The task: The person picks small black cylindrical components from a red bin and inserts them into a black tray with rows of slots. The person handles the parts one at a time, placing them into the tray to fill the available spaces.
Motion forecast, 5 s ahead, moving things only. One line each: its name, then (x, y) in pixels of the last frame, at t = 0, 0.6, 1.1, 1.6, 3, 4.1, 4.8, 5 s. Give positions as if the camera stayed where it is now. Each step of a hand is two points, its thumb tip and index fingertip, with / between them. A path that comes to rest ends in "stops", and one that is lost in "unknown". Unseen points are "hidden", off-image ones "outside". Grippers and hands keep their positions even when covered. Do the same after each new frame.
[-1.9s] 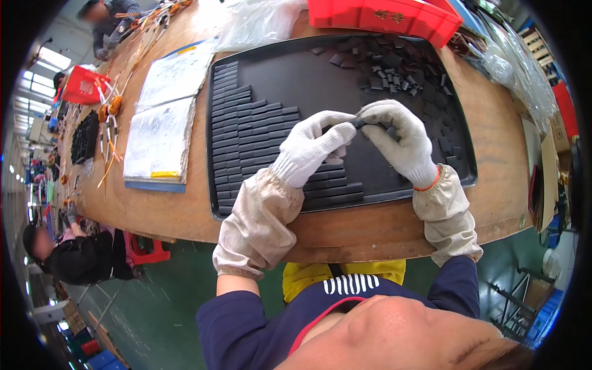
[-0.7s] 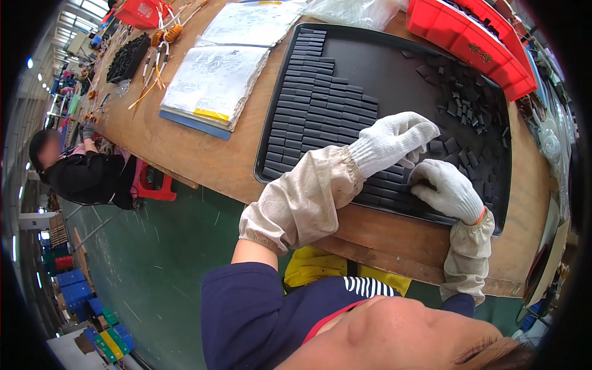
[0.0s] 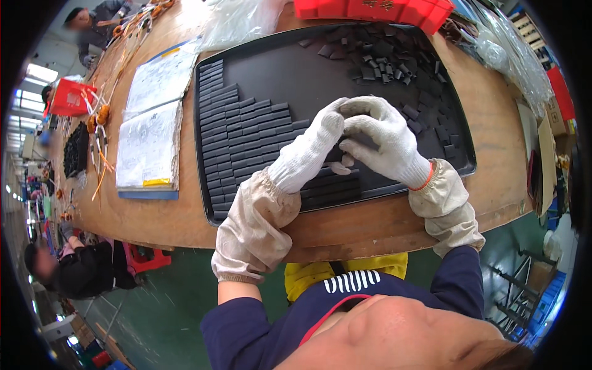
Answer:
black tube sleeve: (342, 118) (355, 123) (352, 123) (351, 122) (351, 159) (351, 166) stops
black tube sleeve: hidden hidden hidden hidden hidden (333, 140) (347, 131) (351, 129)
left hand: (329, 108)/(350, 109) (343, 127)/(350, 122) (343, 126)/(347, 121) (347, 129)/(345, 119) (336, 115)/(339, 111) (313, 101)/(347, 102) (335, 115)/(347, 116) (345, 125)/(345, 120)
right hand: (349, 143)/(344, 130) (392, 83)/(389, 72) (411, 91)/(401, 81) (395, 84)/(393, 75) (361, 160)/(353, 150) (347, 150)/(337, 122) (354, 142)/(351, 131) (357, 135)/(355, 126)

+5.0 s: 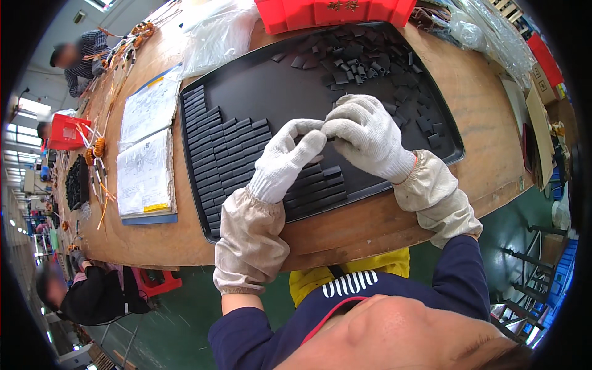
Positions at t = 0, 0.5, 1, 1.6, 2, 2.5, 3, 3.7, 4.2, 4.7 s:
small black cylindrical insert: hidden hidden hidden (344, 97) (332, 130) hidden hidden hidden hidden hidden
left hand: (320, 132)/(322, 127) (317, 133)/(319, 125) (318, 131)/(322, 126) (312, 132)/(317, 125) (320, 134)/(322, 128) (330, 150)/(326, 137) (329, 164)/(331, 150) (310, 123)/(314, 112) (208, 135)/(194, 103) unknown
right hand: (335, 140)/(329, 133) (348, 99)/(343, 86) (378, 81)/(373, 66) (355, 102)/(347, 90) (341, 128)/(334, 118) (346, 120)/(342, 111) (345, 111)/(341, 103) (391, 137)/(386, 128) (420, 154)/(421, 147) (414, 155)/(414, 148)

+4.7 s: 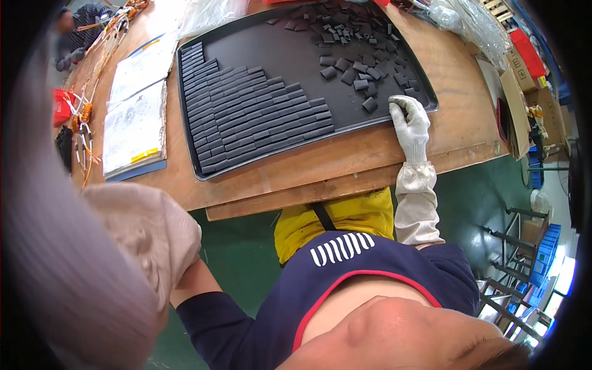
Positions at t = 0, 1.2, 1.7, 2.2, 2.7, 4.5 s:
black tube sleeve: hidden hidden (294, 52) (327, 60) (325, 66) (314, 98)
right hand: (393, 106)/(393, 100) (393, 89)/(394, 80) (366, 45)/(366, 36) (334, 65)/(329, 53) (337, 65)/(333, 55) (353, 47)/(348, 38)

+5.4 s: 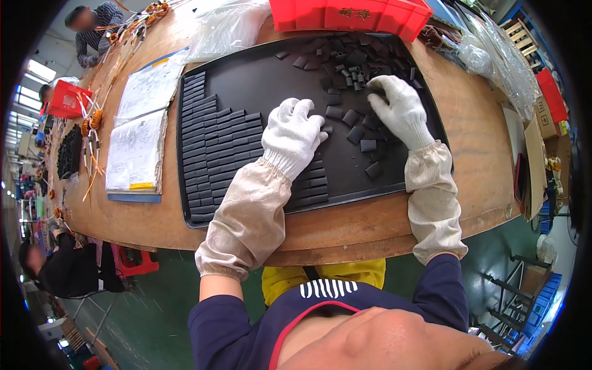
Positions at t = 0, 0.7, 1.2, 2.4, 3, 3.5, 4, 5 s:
black tube sleeve: (325, 129) (329, 120) (334, 139) hidden hidden hidden hidden hidden
left hand: (320, 136)/(317, 122) (326, 129)/(328, 115) (318, 120)/(319, 104) (321, 130)/(324, 114) (321, 139)/(320, 128) (306, 141)/(328, 139) (300, 133)/(322, 125) (327, 135)/(337, 132)
right hand: (373, 96)/(373, 87) (338, 122)/(335, 116) (343, 143)/(335, 133) (339, 123)/(343, 106) (343, 117)/(340, 109) (346, 112)/(342, 106) (353, 136)/(357, 123) (338, 140)/(332, 130)

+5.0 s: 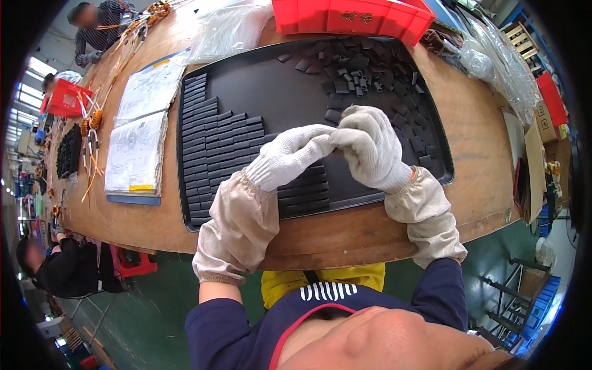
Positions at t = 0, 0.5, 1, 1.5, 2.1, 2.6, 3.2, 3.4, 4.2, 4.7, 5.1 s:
black tube sleeve: (333, 139) (332, 126) (327, 120) (328, 123) (330, 125) (327, 117) hidden hidden hidden hidden hidden
black tube sleeve: hidden hidden hidden hidden hidden hidden hidden (339, 135) (333, 127) (325, 122) (308, 147)
left hand: (328, 140)/(338, 137) (326, 132)/(333, 127) (321, 126)/(328, 118) unknown
right hand: (338, 146)/(333, 136) (374, 97)/(369, 84) (387, 102)/(377, 83) (383, 103)/(378, 90) (358, 105)/(359, 91) (345, 132)/(339, 124) (350, 174)/(341, 162) (349, 136)/(346, 130) (345, 124)/(345, 114) (345, 120)/(339, 116) (339, 134)/(327, 127)

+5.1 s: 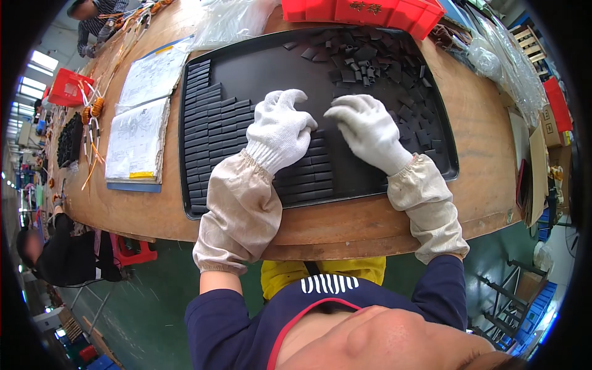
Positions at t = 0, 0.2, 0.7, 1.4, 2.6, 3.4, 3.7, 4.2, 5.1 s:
black tube sleeve: hidden hidden hidden hidden hidden hidden hidden (322, 88) (331, 108)
left hand: (304, 125)/(310, 121) (291, 102)/(303, 94) (183, 154)/(206, 104) (197, 190)/(205, 162) (172, 165)/(167, 121) (335, 117)/(340, 102) (340, 99)/(337, 91) (311, 91)/(316, 81) (332, 115)/(333, 110)
right hand: (345, 124)/(333, 116) (346, 133)/(324, 125) (338, 130)/(321, 123) (339, 135)/(324, 125) (344, 129)/(331, 122) (382, 83)/(381, 69) (367, 85)/(369, 71) (362, 77)/(359, 68) (341, 108)/(336, 98)

